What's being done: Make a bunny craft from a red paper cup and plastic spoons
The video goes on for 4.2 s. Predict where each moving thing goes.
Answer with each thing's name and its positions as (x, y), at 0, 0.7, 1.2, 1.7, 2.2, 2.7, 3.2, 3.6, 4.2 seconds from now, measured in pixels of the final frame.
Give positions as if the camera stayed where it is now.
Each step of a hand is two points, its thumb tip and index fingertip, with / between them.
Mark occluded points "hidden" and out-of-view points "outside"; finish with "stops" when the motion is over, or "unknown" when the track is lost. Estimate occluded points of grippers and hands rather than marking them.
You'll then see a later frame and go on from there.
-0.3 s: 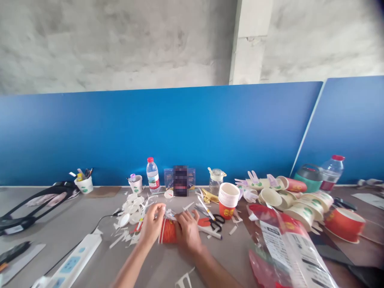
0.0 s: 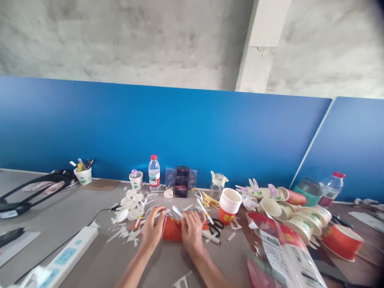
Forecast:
red paper cup: (173, 230) (173, 241) (174, 241) (173, 240) (174, 237) (173, 233) (174, 230) (175, 226) (175, 227)
left hand: (164, 212)/(166, 212) (166, 215)/(171, 213) (169, 220)/(176, 215) (165, 218)/(171, 219) (165, 219)/(171, 217) (167, 219)/(173, 220) (163, 209)/(162, 213) (159, 208)/(160, 211) (161, 209)/(167, 212)
right hand: (185, 218)/(178, 217) (184, 225)/(179, 215) (183, 222)/(177, 220) (183, 223)/(176, 220) (184, 221)/(177, 219) (182, 223)/(175, 221) (185, 221)/(178, 219) (188, 219)/(183, 217) (183, 224)/(178, 220)

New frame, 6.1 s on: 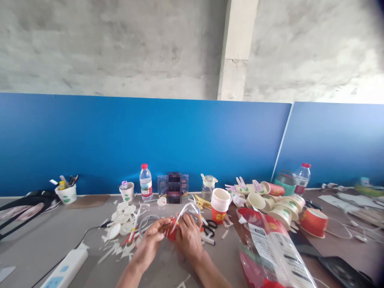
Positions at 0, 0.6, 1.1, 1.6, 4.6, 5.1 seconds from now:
roll of white double-sided tape: (191, 214) (180, 219) (174, 233) (174, 234) (188, 214) (188, 213)
left hand: (165, 232)/(169, 221) (170, 225)/(167, 226) (172, 229)/(167, 233) (168, 233)/(169, 234) (196, 286)/outside outside
right hand: (181, 226)/(174, 221) (168, 237)/(160, 230) (182, 230)/(175, 217) (177, 232)/(179, 242) (188, 217)/(185, 223) (188, 217)/(185, 223)

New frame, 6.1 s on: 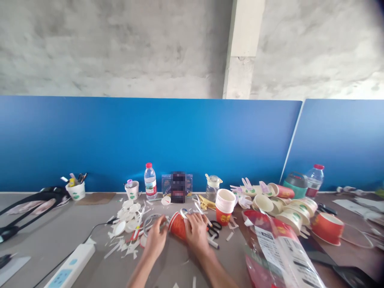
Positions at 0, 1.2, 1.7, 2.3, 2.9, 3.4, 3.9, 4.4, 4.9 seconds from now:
red paper cup: (178, 226) (161, 217) (163, 225) (166, 237) (174, 255) stops
red paper cup: hidden (177, 228) (176, 228) (207, 218) stops
roll of white double-sided tape: (188, 214) (185, 224) (175, 221) (190, 212) (185, 213) (182, 214) (185, 213) (182, 216) (182, 218)
white marker with purple cap: (212, 242) (212, 242) (212, 242) (225, 241) (228, 243) stops
left hand: (166, 222)/(167, 217) (154, 213)/(152, 214) unknown
right hand: (188, 218)/(184, 220) (184, 227)/(180, 222) (175, 237)/(168, 232) (191, 221)/(182, 220) (184, 224)/(178, 224) (182, 225)/(176, 226) (185, 224)/(178, 223) (183, 229)/(176, 226) (184, 226)/(179, 232)

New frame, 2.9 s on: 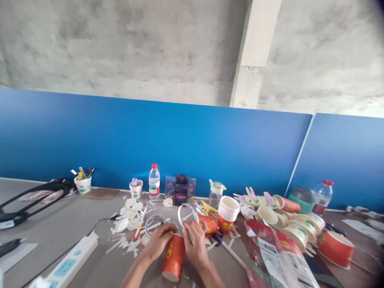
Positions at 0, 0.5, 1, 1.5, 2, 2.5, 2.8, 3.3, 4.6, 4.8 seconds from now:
red paper cup: (174, 257) (174, 259) (173, 258) (174, 258) (173, 257) (172, 253) (172, 251) (170, 250) (174, 250) (171, 248)
roll of white double-sided tape: (188, 216) (185, 217) (187, 216) (185, 218) (184, 221) (182, 221) (181, 221) (186, 218) (192, 214) (189, 223)
left hand: (173, 233)/(177, 233) (172, 226)/(177, 217) (173, 230)/(179, 223) (174, 224)/(174, 230) (174, 225)/(174, 231) (172, 226)/(173, 229) (172, 223)/(172, 229) (170, 224)/(172, 230) (170, 227)/(177, 228) (168, 220)/(172, 224)
right hand: (186, 227)/(180, 226) (184, 228)/(178, 228) (187, 227)/(180, 225) (185, 232)/(178, 229) (186, 229)/(180, 235) (185, 238)/(179, 234) (185, 231)/(177, 228) (186, 225)/(181, 229) (191, 224)/(187, 223) (188, 225)/(181, 223)

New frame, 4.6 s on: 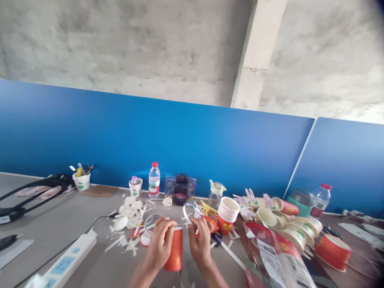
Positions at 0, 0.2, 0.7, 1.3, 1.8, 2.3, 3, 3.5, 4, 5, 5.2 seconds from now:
red paper cup: (174, 250) (171, 247) (168, 254) (166, 262) (166, 262) (168, 263) (166, 244) (166, 247) (179, 248) (175, 249) (175, 249)
roll of white double-sided tape: (192, 214) (189, 223) (185, 240) (189, 249) (189, 250) (189, 248) (182, 246) (183, 246) (192, 256) (189, 253) (189, 252)
left hand: (171, 227)/(177, 228) (168, 220)/(172, 223) (172, 222)/(175, 228) (173, 227)/(179, 231) (173, 226)/(179, 232) (175, 230)/(182, 226) (161, 219)/(166, 211) (165, 221)/(169, 214) (172, 223)/(177, 221) (176, 227)/(175, 235) (176, 227)/(176, 235)
right hand: (192, 224)/(188, 222) (188, 225)/(182, 223) (187, 235)/(178, 221) (181, 234)/(178, 238) (180, 234)/(179, 238) (183, 227)/(181, 233) (176, 235)/(178, 244) (176, 235)/(176, 240) (186, 229)/(187, 237) (183, 230)/(185, 239) (180, 229)/(184, 238)

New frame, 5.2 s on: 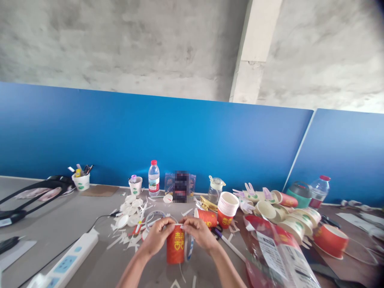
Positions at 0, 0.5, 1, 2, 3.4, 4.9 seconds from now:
left hand: (176, 223)/(176, 231) (178, 225)/(178, 234) (178, 226)/(178, 235) (178, 230)/(178, 238) (179, 230)/(178, 238) (173, 226)/(168, 232)

